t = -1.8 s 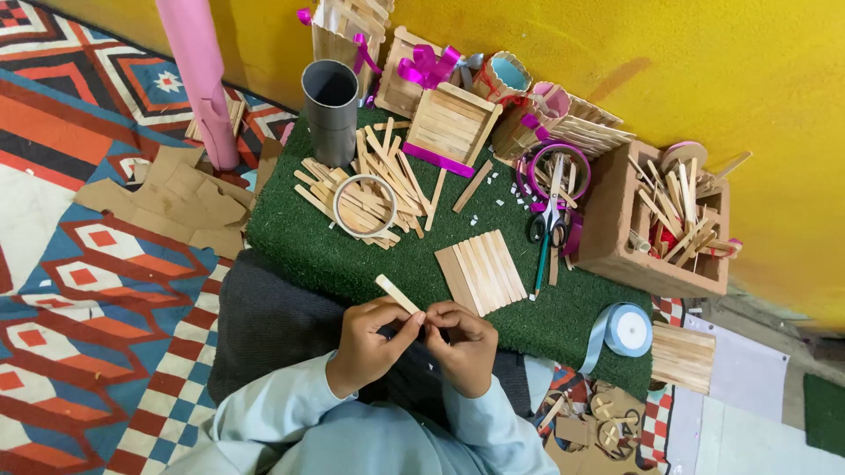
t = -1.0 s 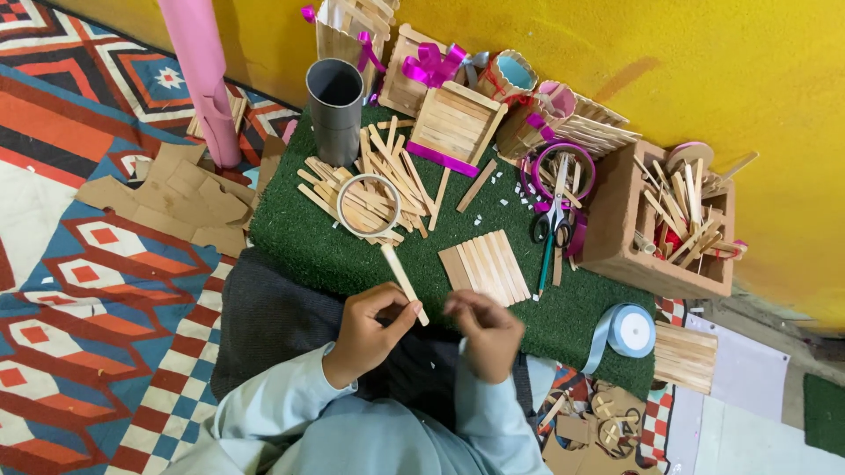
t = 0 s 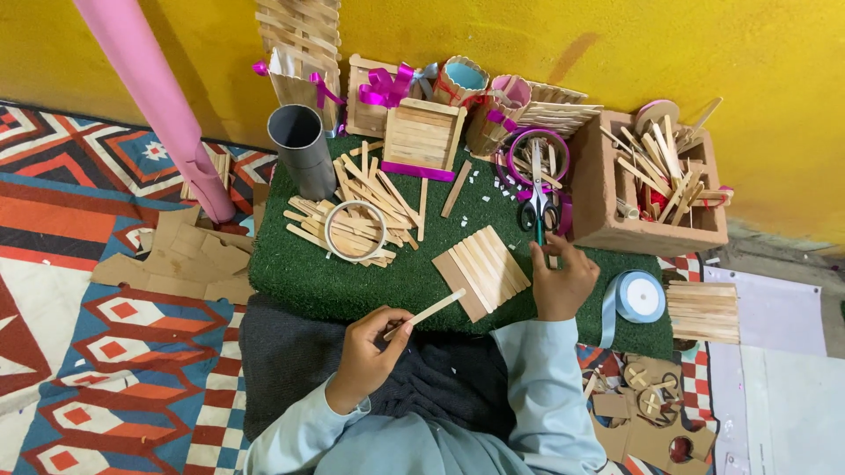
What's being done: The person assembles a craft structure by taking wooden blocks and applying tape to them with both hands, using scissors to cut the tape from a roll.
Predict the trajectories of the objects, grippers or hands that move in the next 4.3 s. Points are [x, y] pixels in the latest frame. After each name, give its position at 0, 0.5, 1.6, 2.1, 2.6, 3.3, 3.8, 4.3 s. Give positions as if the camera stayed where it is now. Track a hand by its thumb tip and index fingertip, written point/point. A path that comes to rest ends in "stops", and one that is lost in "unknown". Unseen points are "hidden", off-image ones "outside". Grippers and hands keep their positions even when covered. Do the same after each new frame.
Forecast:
wooden craft stick: [426, 314] [414, 317] [398, 329] [384, 318] [456, 312] [459, 296] [465, 288] [469, 285]
left hand: [409, 325]/[414, 323] [401, 320]/[406, 322] [418, 327]/[416, 338] [403, 313]/[404, 316] [455, 299]/[449, 306] [457, 284]/[457, 290] [442, 255]/[447, 249] [444, 258]/[447, 252]
right hand: [533, 244]/[548, 235] [455, 316]/[451, 307] [429, 330]/[431, 324] [509, 268]/[509, 269] [525, 296]/[519, 294] [474, 334]/[471, 334] [485, 321]/[482, 323] [488, 319]/[483, 322]

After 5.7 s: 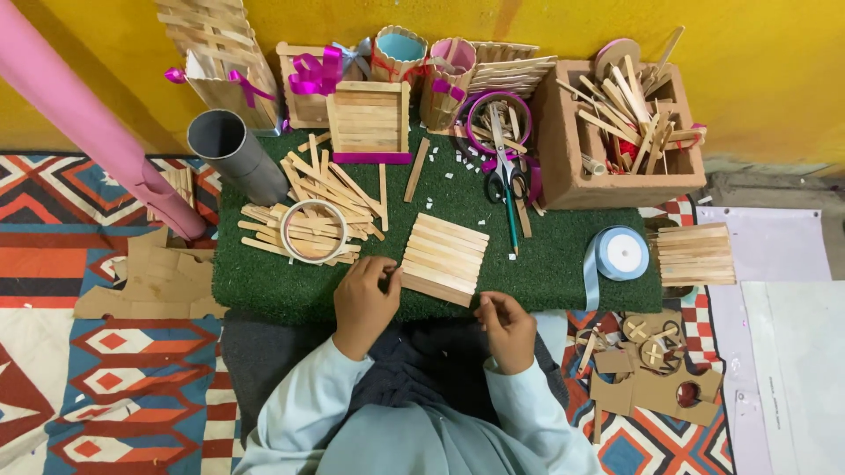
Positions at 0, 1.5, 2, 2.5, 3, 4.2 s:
left hand: [397, 271]/[393, 267] [434, 282]/[415, 243] [433, 284]/[415, 247] [427, 197]/[429, 151] [439, 215]/[428, 184] [465, 241]/[452, 190]
right hand: [485, 299]/[482, 295] [455, 274]/[469, 245] [460, 269]/[467, 249] [503, 203]/[506, 156] [476, 200]/[473, 165] [457, 199]/[465, 174]

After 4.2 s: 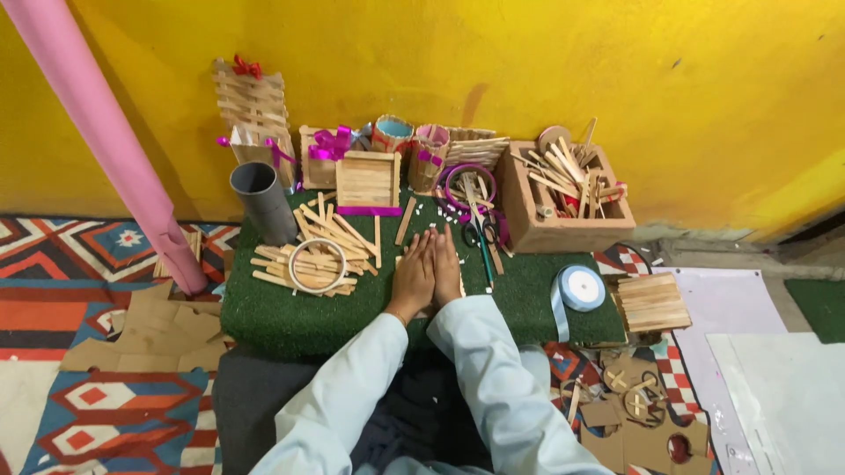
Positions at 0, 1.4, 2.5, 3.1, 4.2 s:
square panel of craft sticks on cardboard: [429, 285] [429, 289] [403, 266] [425, 275] [422, 276]
white tape roll: [318, 265] [318, 265] [318, 265] [313, 270] [222, 321]
left hand: [448, 273]/[436, 231] [418, 284]/[398, 274] [358, 247]/[361, 252] [333, 288]/[330, 279] [221, 347]/[224, 339]
right hand: [440, 237]/[446, 221] [440, 271]/[462, 259] [439, 255]/[438, 251] [453, 272]/[461, 271] [339, 297]/[341, 285]

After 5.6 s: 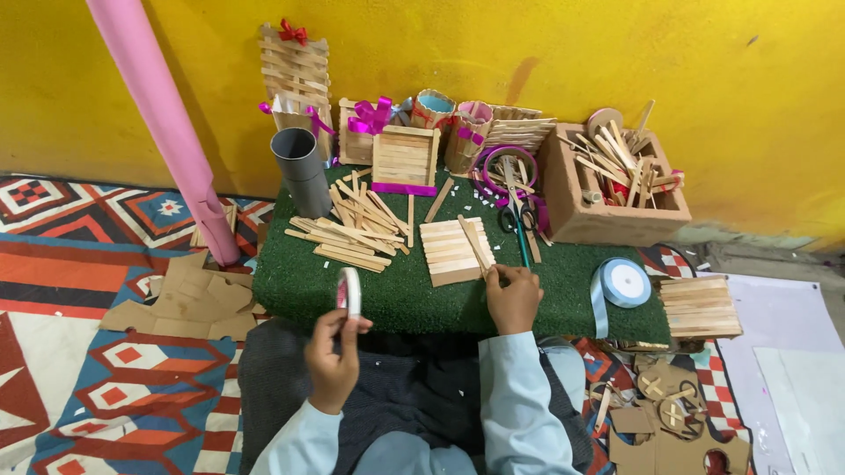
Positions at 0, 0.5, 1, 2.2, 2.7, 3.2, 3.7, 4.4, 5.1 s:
white tape roll: [349, 296] [400, 291] [399, 293] [403, 275] [402, 274] [331, 260] [267, 287] [402, 293] [407, 276]
black-handled scissors: [514, 205] [514, 205] [514, 205] [515, 197] [516, 216] [437, 309] [383, 303] [439, 282] [460, 334]
wooden craft stick: hidden hidden hidden [362, 310] [362, 310] [362, 310] [371, 285] hidden hidden
left hand: [352, 323]/[354, 315] [403, 315]/[406, 307] [403, 314]/[405, 306] [431, 291]/[422, 288] [428, 292]/[419, 283] [330, 281]/[331, 275] [260, 313]/[263, 307] [416, 309]/[413, 298] [414, 271]/[414, 272]

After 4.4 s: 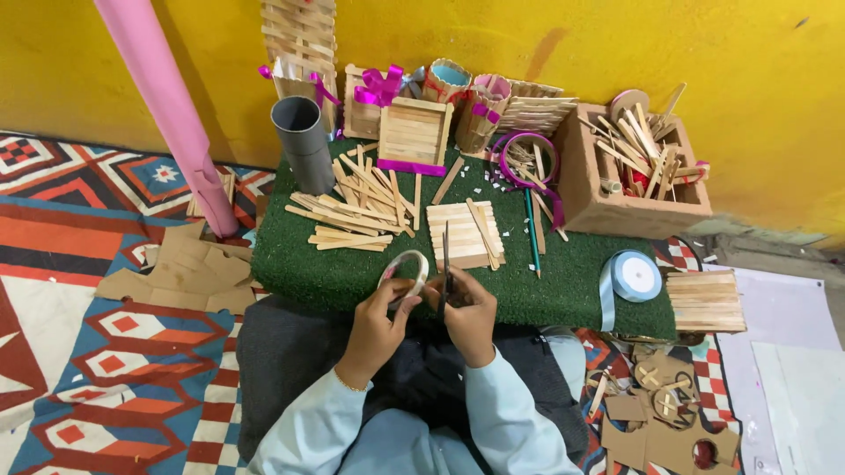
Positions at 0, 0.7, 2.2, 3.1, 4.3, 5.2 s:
white tape roll: [404, 277] [410, 261] [422, 266] [389, 241] [391, 249] [364, 257]
black-handled scissors: [445, 270] [465, 325] [461, 295] [472, 285] [445, 295] [535, 240]
left hand: [419, 296]/[416, 285] [418, 257]/[418, 258] [441, 265]/[442, 268] [394, 233]/[377, 222] [412, 268]/[437, 252] [388, 259]/[371, 249]
right hand: [421, 289]/[439, 261] [439, 321]/[456, 291] [431, 320]/[440, 299] [443, 313]/[471, 283] [445, 329]/[451, 286] [519, 266]/[544, 252]

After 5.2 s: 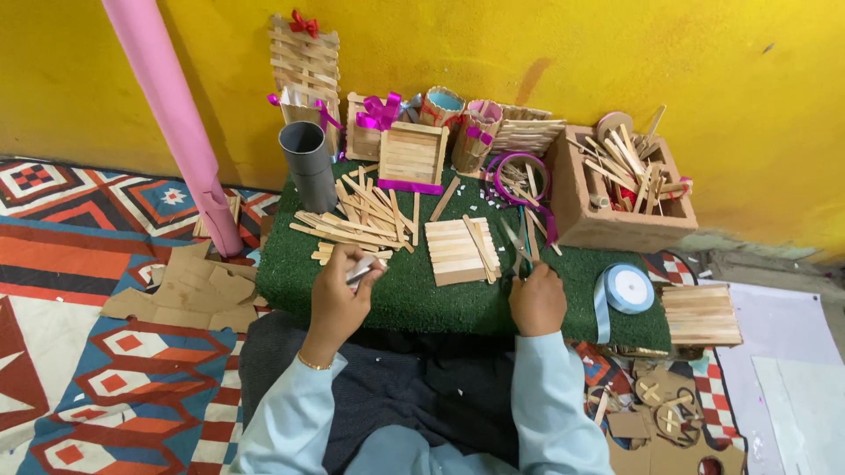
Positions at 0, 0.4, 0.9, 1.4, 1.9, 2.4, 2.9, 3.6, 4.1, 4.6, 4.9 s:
white tape roll: [360, 270] [369, 288] [364, 289] [361, 301] [364, 299] [365, 298] [365, 293] [362, 294] [359, 294] [375, 306] [360, 298]
wooden craft stick: [479, 248] [479, 248] [437, 276] [428, 299] [431, 303] [430, 303] [427, 301] [426, 309] [429, 310] [440, 330] [450, 294]
left hand: [383, 272]/[367, 263] [382, 286]/[364, 272] [380, 290]/[367, 280] [393, 300]/[385, 294] [394, 299]/[391, 292] [394, 302]/[388, 291] [395, 299]/[387, 286] [400, 296]/[385, 285] [388, 301]/[373, 288] [408, 312]/[395, 300] [390, 296]/[375, 291]
right hand: [513, 281]/[536, 267] [489, 267]/[500, 261] [467, 285]/[467, 284] [460, 300]/[454, 300] [458, 306]/[451, 305] [457, 307]/[450, 307] [454, 312]/[445, 310] [454, 321]/[445, 319] [465, 318]/[457, 317] [442, 345]/[435, 331] [466, 311]/[459, 313]

